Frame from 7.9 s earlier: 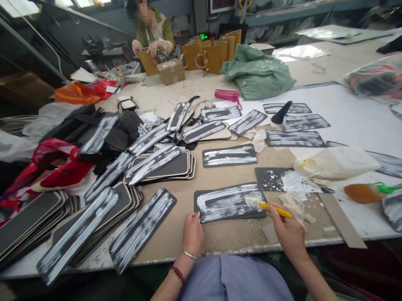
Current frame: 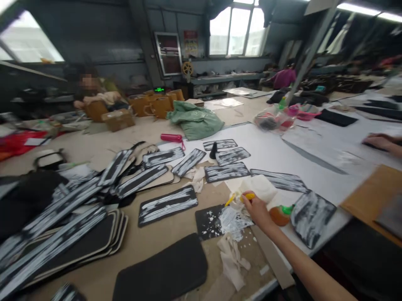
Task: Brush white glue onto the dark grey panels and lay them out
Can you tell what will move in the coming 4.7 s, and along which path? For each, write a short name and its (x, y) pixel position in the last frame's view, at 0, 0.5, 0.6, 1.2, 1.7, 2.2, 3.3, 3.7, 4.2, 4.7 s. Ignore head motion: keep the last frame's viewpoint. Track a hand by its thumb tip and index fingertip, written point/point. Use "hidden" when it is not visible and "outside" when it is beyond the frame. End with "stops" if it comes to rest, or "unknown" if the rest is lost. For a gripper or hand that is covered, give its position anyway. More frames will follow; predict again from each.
yellow-handled glue brush: (246, 196) (244, 200) (234, 207) (144, 272) (144, 274) (206, 253) outside (207, 278) (207, 255) (195, 251)
dark grey rounded panel: (162, 273) (162, 273) (163, 276) (159, 278) (159, 278) (159, 277) (157, 279) stops
right hand: (244, 196)/(244, 197) (239, 204)/(241, 202) unknown

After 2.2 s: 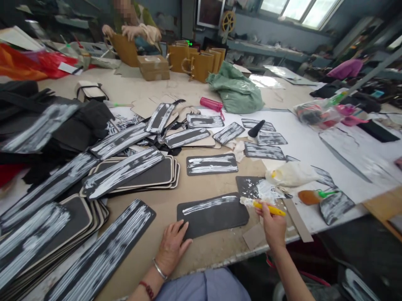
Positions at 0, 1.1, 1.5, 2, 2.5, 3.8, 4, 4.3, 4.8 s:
yellow-handled glue brush: (263, 207) (224, 230) (264, 222) (262, 208) (256, 203) (255, 211) (252, 214) (249, 224) (223, 232)
left hand: (188, 238)/(188, 224) (176, 234)/(185, 228) (182, 239)/(185, 228) stops
right hand: (263, 204)/(261, 204) (224, 229)/(224, 226) (265, 221)/(264, 220) (259, 204)/(258, 203) (251, 201)/(250, 200) (254, 208)/(254, 207) (249, 215)/(250, 211) (245, 225)/(244, 220) (223, 230)/(223, 228)

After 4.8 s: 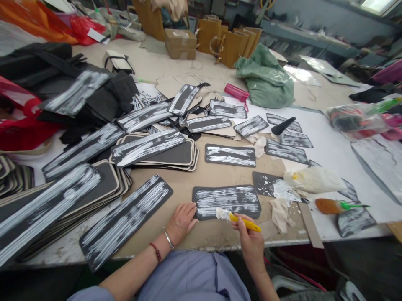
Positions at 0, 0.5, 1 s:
yellow-handled glue brush: (238, 220) (261, 224) (260, 225)
right hand: (240, 219)/(237, 216) (262, 221)/(259, 219) (261, 223)/(257, 221)

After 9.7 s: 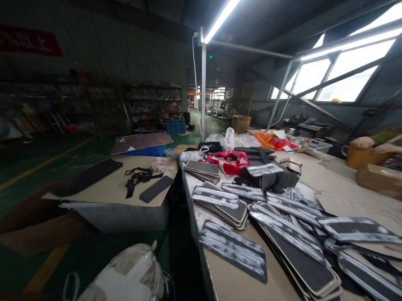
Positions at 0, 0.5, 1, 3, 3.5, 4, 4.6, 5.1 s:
dark grey rounded panel: hidden (235, 228) outside hidden hidden outside outside outside

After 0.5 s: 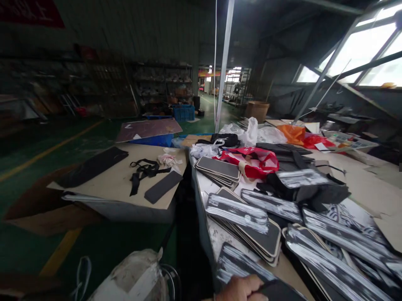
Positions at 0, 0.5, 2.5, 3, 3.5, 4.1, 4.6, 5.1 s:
dark grey rounded panel: (281, 293) outside hidden hidden hidden hidden hidden hidden
left hand: (265, 300)/outside outside unknown

